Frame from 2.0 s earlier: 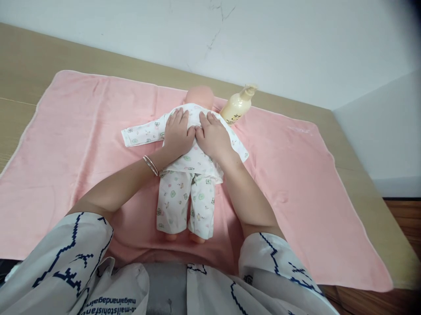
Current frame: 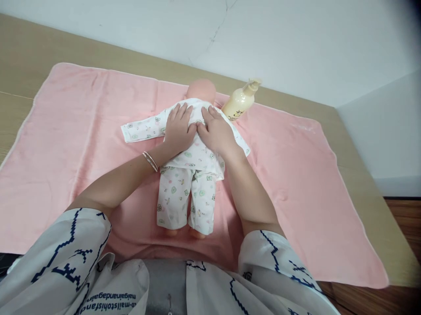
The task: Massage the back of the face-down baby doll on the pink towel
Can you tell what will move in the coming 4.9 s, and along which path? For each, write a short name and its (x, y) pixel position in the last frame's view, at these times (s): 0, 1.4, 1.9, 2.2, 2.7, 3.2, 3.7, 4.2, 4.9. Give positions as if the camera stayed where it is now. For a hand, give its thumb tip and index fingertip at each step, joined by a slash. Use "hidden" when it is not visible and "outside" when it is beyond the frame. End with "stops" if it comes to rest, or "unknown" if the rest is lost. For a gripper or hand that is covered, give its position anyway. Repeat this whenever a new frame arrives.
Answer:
left hand: (196, 121)/(195, 109) (197, 121)/(194, 111) (195, 122)/(194, 118) (194, 124)/(194, 118) (195, 125)/(196, 123) (194, 123)/(195, 121) (194, 123)/(196, 115) (195, 124)/(197, 117) (194, 121)/(197, 112)
right hand: (199, 123)/(200, 110) (199, 122)/(199, 106) (199, 122)/(203, 111) (201, 125)/(197, 123) (198, 126)/(199, 115) (199, 126)/(196, 120) (197, 127)/(197, 112) (199, 124)/(196, 115) (195, 122)/(195, 108)

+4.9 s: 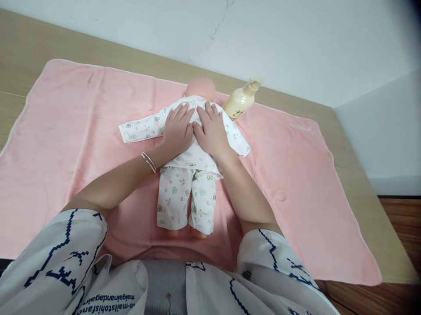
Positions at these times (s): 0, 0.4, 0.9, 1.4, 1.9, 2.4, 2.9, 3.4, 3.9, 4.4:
left hand: (194, 121)/(197, 112) (193, 123)/(196, 115) (194, 125)/(194, 126) (193, 121)/(192, 111) (191, 121)/(192, 112) (191, 121)/(192, 112) (224, 100)/(226, 108) (242, 66)/(247, 59) (213, 57)/(238, 65) (190, 67)/(220, 68)
right hand: (195, 122)/(195, 108) (196, 128)/(194, 112) (195, 133)/(193, 115) (198, 120)/(197, 104) (196, 124)/(193, 108) (198, 123)/(195, 108) (229, 104)/(219, 88) (236, 100)/(252, 73) (237, 97)/(251, 77) (231, 96)/(247, 75)

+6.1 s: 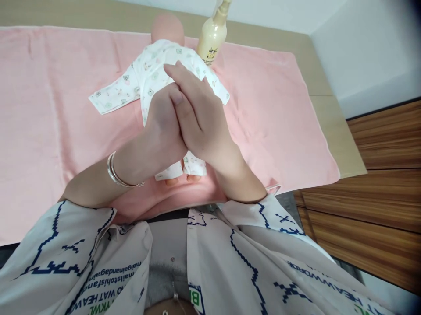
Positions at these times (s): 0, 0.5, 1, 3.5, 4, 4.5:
left hand: (181, 96)/(183, 85) (179, 110)/(187, 101) (139, 60)/(183, 61) unknown
right hand: (181, 95)/(156, 71) (176, 107)/(152, 88) (122, 163)/(129, 99) unknown

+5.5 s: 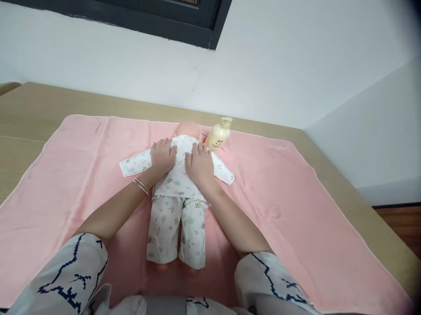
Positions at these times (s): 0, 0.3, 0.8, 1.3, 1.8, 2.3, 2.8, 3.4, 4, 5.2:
left hand: (173, 146)/(172, 141) (171, 148)/(172, 143) (170, 149)/(172, 144) (170, 149)/(173, 145) (179, 150)/(179, 137) (178, 150)/(179, 141) (175, 149)/(176, 140) (176, 150)/(178, 142) (179, 154)/(182, 144) (182, 155)/(183, 145)
right hand: (187, 155)/(192, 143) (182, 152)/(180, 142) (183, 156)/(177, 148) (181, 157)/(177, 146) (184, 162)/(181, 150) (182, 161)/(183, 148) (182, 163)/(181, 151) (183, 163)/(178, 156) (184, 161)/(186, 145) (184, 161)/(185, 143)

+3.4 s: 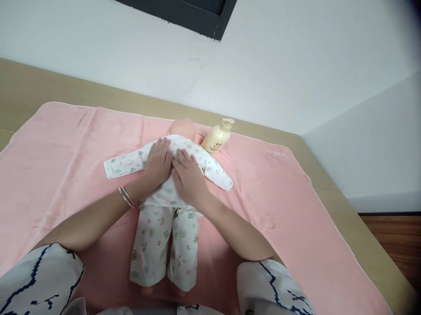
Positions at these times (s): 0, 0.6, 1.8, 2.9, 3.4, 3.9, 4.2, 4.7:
left hand: (169, 152)/(171, 142) (171, 157)/(176, 144) (175, 158)/(177, 146) (175, 160)/(175, 146) (175, 162)/(177, 147) (176, 162)/(177, 148) (174, 158)/(174, 144) (175, 159)/(176, 147)
right hand: (175, 168)/(170, 159) (177, 164)/(180, 146) (177, 165)/(179, 144) (181, 159)/(182, 146) (186, 159)/(188, 145) (187, 158)/(188, 146) (181, 163)/(179, 149) (184, 158)/(186, 146)

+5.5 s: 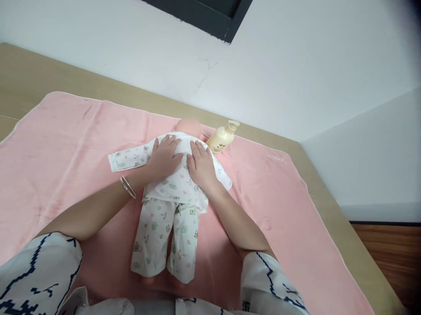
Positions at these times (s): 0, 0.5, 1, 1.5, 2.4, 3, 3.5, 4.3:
left hand: (179, 154)/(181, 141) (184, 159)/(187, 148) (183, 156)/(183, 144) (183, 158)/(186, 149) (180, 150)/(180, 146) (174, 149)/(177, 142) (126, 123)/(112, 113) (123, 118)/(105, 113)
right hand: (189, 156)/(190, 144) (191, 155)/(188, 145) (189, 155)/(192, 144) (189, 156)/(192, 144) (189, 154)/(190, 147) (181, 162)/(180, 147) (178, 165)/(176, 151) (180, 163)/(180, 148)

